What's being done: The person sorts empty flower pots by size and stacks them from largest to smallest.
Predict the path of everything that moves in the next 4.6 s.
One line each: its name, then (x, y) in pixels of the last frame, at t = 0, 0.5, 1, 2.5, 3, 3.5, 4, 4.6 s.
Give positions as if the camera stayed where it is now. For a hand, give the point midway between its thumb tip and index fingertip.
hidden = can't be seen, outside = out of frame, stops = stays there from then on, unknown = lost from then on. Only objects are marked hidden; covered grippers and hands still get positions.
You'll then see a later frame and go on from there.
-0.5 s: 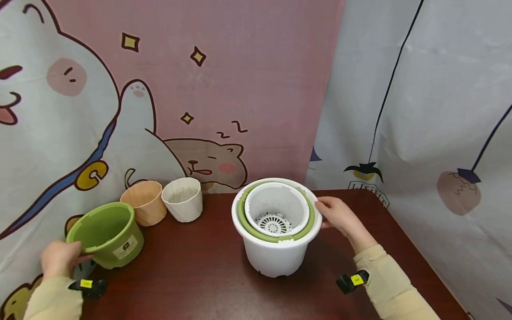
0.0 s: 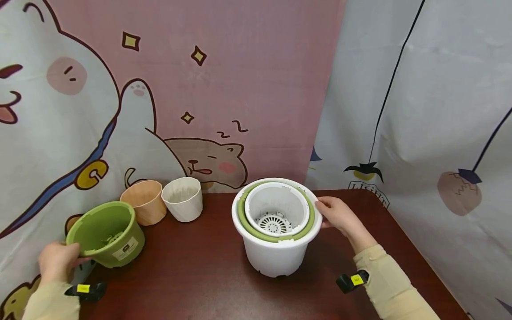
small green plastic flower pot: hidden hidden (119, 225) (159, 204) (167, 193) (178, 184) (189, 176) (203, 168)

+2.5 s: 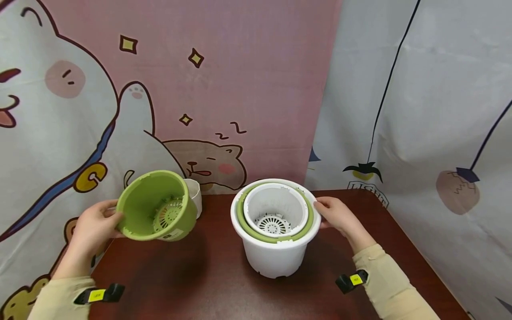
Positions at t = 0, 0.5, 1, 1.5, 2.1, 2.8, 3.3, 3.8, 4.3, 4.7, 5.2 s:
small green plastic flower pot: (158, 206) (166, 195) (177, 186) (187, 177) (201, 170) (222, 166) (237, 168) (251, 172) (260, 178) (266, 184) (271, 190)
left hand: (127, 209) (136, 195) (147, 184) (158, 174) (172, 164) (194, 160) (210, 160) (224, 161) (235, 164) (242, 168) (248, 174)

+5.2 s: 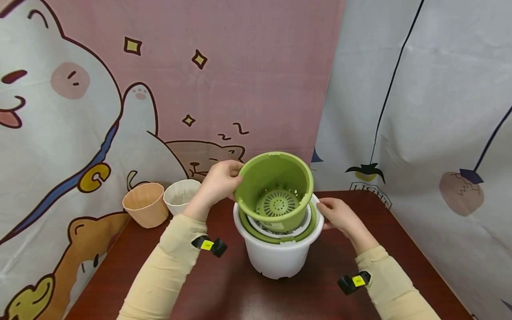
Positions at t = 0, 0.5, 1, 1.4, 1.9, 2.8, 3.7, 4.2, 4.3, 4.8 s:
small green plastic flower pot: (274, 191) (276, 196) (279, 200) (280, 204) stops
left hand: (251, 175) (254, 179) (256, 184) (258, 190) (258, 190) (250, 188) (238, 193) (230, 201) (229, 203) (218, 204)

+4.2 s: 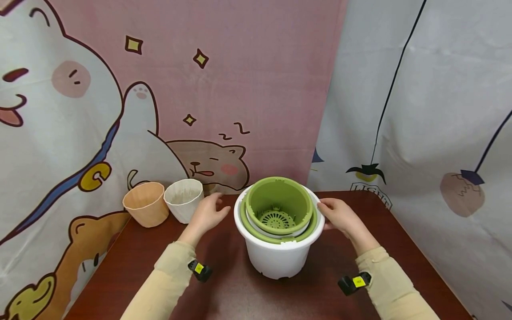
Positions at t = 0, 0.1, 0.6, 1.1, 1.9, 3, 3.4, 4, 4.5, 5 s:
small white faceted flower pot: (185, 201) (185, 201) (185, 201) (185, 201) (185, 201) (185, 200) (186, 202) (190, 204) (196, 196) (202, 187)
left hand: (231, 201) (229, 202) (219, 204) (209, 203) (199, 200) (196, 203) (196, 205) (199, 205) (204, 198) (208, 192)

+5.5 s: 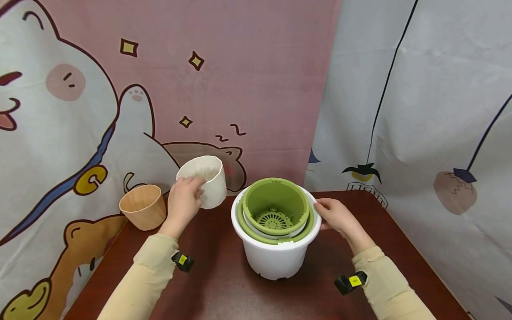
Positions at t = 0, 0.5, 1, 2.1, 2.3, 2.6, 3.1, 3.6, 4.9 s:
small white faceted flower pot: (202, 182) (210, 172) (219, 165) (239, 159) (248, 162) (260, 168) (273, 180) (276, 191) (278, 203)
left hand: (207, 188) (213, 180) (219, 174) (239, 173) (246, 175) (257, 179) (267, 189) (273, 199) (275, 216)

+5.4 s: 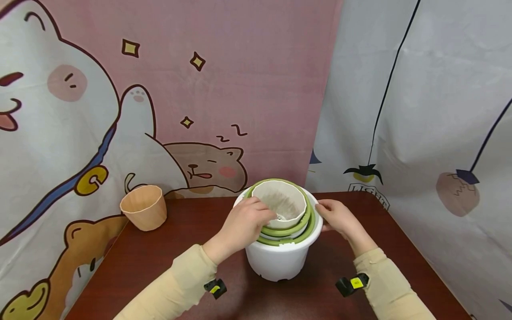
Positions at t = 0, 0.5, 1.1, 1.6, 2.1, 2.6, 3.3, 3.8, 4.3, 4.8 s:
left hand: (276, 218) (275, 220) (274, 219) (265, 214) (248, 213) (231, 215) (206, 219) (191, 218) (177, 212) (168, 213)

